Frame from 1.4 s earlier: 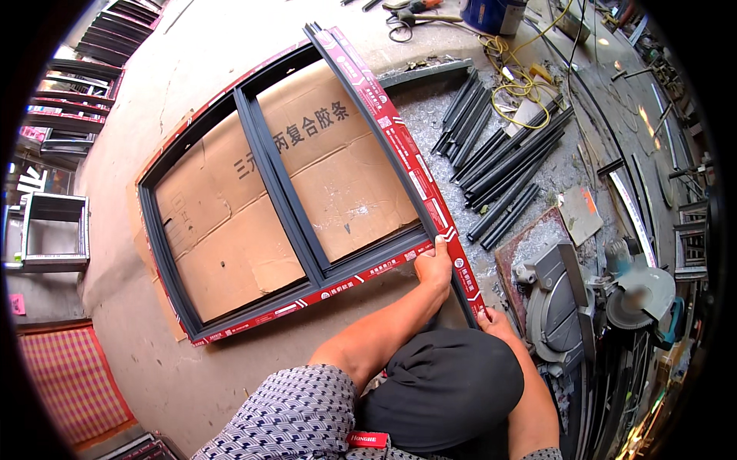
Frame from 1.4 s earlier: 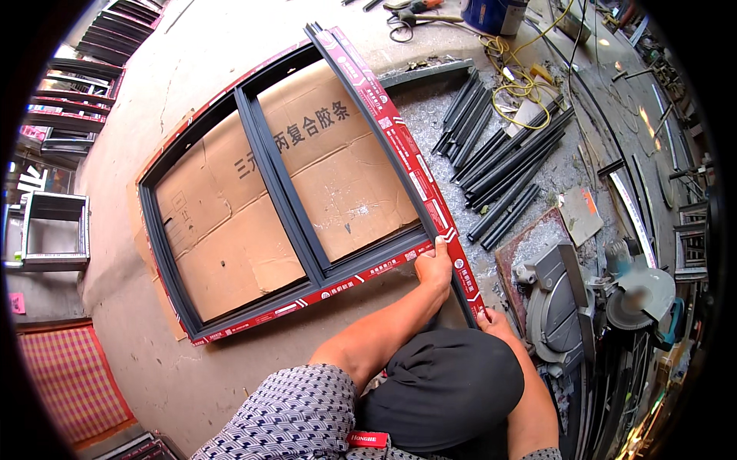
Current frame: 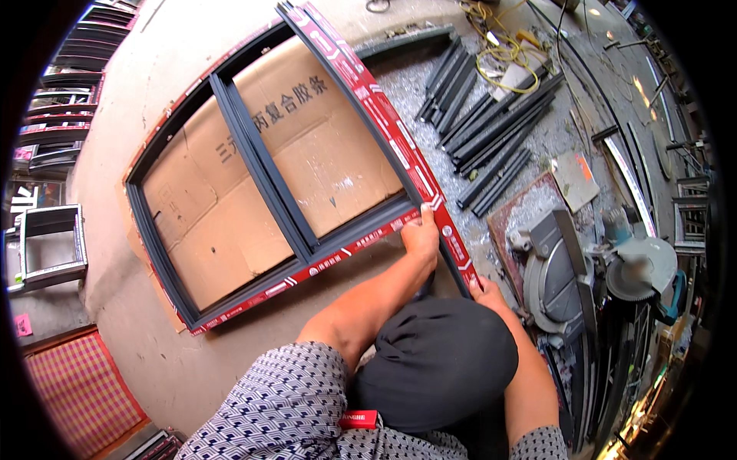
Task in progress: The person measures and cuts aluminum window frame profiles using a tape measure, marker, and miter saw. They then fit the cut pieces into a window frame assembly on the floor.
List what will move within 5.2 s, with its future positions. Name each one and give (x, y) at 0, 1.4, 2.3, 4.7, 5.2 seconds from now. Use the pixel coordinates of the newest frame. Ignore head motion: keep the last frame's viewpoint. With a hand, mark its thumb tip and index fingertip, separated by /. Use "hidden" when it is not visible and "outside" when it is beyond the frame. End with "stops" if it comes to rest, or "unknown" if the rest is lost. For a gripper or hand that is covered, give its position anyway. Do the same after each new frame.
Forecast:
long dark aluminum profile with red film: (389, 132) (395, 147) (436, 136) (665, 301) (666, 302)
left hand: (425, 206)/(438, 223) (423, 205)/(436, 220) (497, 165)/(490, 185) (587, 302)/(578, 258) (588, 304)/(577, 260)
right hand: (470, 282)/(468, 282) (470, 285)/(468, 284) (484, 294)/(500, 288) unknown

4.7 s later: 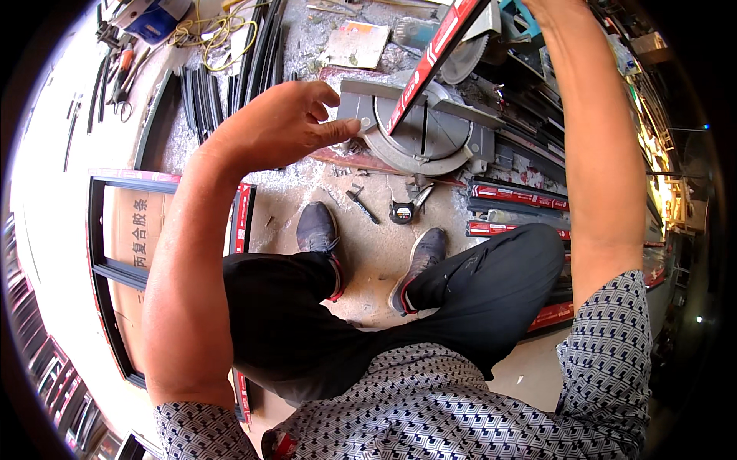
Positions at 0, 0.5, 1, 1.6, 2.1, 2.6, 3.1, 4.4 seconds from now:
long dark aluminum profile with red film: (456, 21) (463, 20) (470, 19) (545, 42) (442, 105) (422, 123) (403, 134) (402, 124)
left hand: (356, 125)/(328, 106) (354, 127)/(326, 109) (360, 123)/(331, 104) (378, 119)/(349, 65) (362, 107)/(362, 108) (316, 105)/(315, 101) (311, 120)/(316, 115) (281, 155)/(281, 136)

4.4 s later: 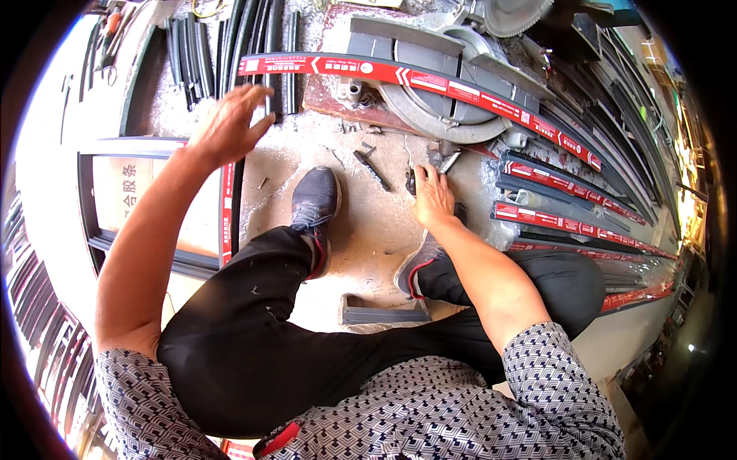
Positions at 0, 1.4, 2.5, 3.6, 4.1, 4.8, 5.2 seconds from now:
black tape measure with green blade: (416, 181) (274, 173) (205, 150) (216, 145) stops
left hand: (270, 116)/(271, 92) (266, 180)/(268, 189) (224, 270)/(232, 266) (222, 275)/(227, 271) stops
right hand: (414, 201)/(420, 169) (297, 178)/(304, 159) (232, 127)/(234, 122) (228, 137)/(234, 129) stops

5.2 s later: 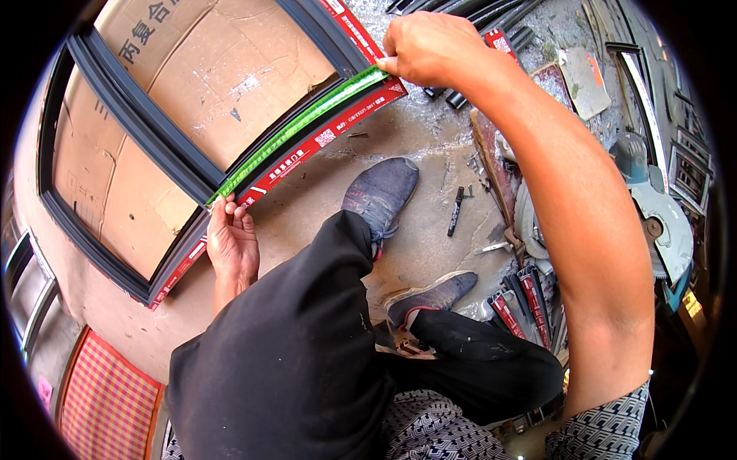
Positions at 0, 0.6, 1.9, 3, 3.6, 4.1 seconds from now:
long dark aluminum profile with red film: (502, 46) (502, 46) (502, 46) (561, 199) (548, 190) (548, 184)
black tape measure with green blade: (393, 68) (393, 70) (394, 84) (576, 210) (564, 203) (558, 200)
left hand: (216, 200)/(226, 196) (216, 198)/(225, 197) (206, 198)/(216, 197) (526, 141)/(557, 122) (506, 118)/(522, 100) (510, 114)/(528, 100)
right hand: (386, 61)/(400, 52) (386, 60)/(401, 53) (393, 80)/(405, 71) (568, 199)/(563, 204) (562, 195)/(557, 200) (553, 192)/(549, 199)

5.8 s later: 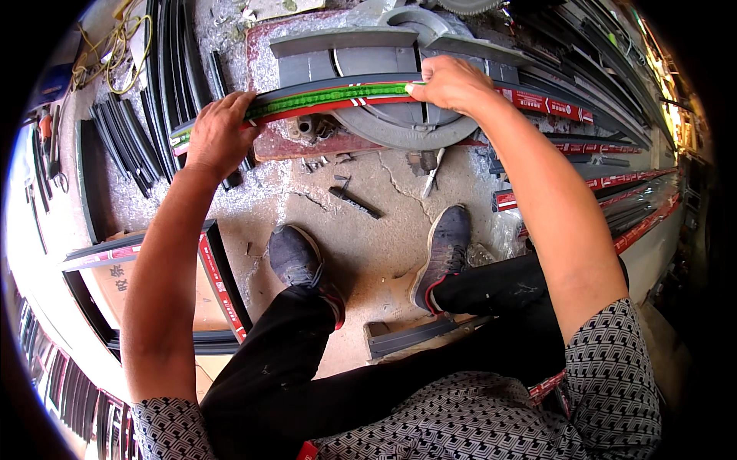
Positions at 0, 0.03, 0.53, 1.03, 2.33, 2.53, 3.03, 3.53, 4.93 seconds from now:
black tape measure with green blade: (419, 90) (420, 90) (422, 90) (423, 90) (432, 120) stops
white marker pen: (431, 178) (431, 178) (431, 178) (431, 178) (431, 178) (431, 173) (440, 184) (441, 144) (420, 109)
left hand: (256, 125)/(253, 90) (257, 124)/(253, 88) (372, 131)/(361, 83) (379, 133)/(368, 85) (379, 134)/(369, 82) (378, 133)/(368, 80) (377, 133)/(367, 81) (380, 134)/(368, 81) (395, 125)/(369, 82)
right hand: (412, 93)/(432, 84) (410, 92)/(433, 85) (409, 91)/(435, 84) (409, 90)/(433, 83) (459, 150)/(463, 160) (429, 165)/(440, 173) (437, 168)/(440, 177) (433, 136)/(439, 141) (407, 105)/(416, 117)

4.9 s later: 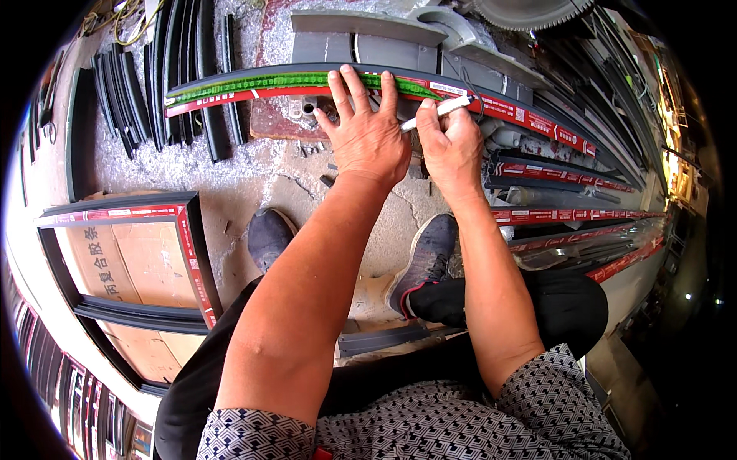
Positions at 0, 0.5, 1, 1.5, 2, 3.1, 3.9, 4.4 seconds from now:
white marker pen: (438, 112) (431, 113) (432, 108) (491, 82) (432, 54) (417, 55) stops
right hand: (421, 105)/(426, 119) (410, 114)/(410, 119) (411, 107)/(416, 119) (472, 69)/(467, 92) (406, 58)/(407, 60) (394, 63)/(395, 62) stops

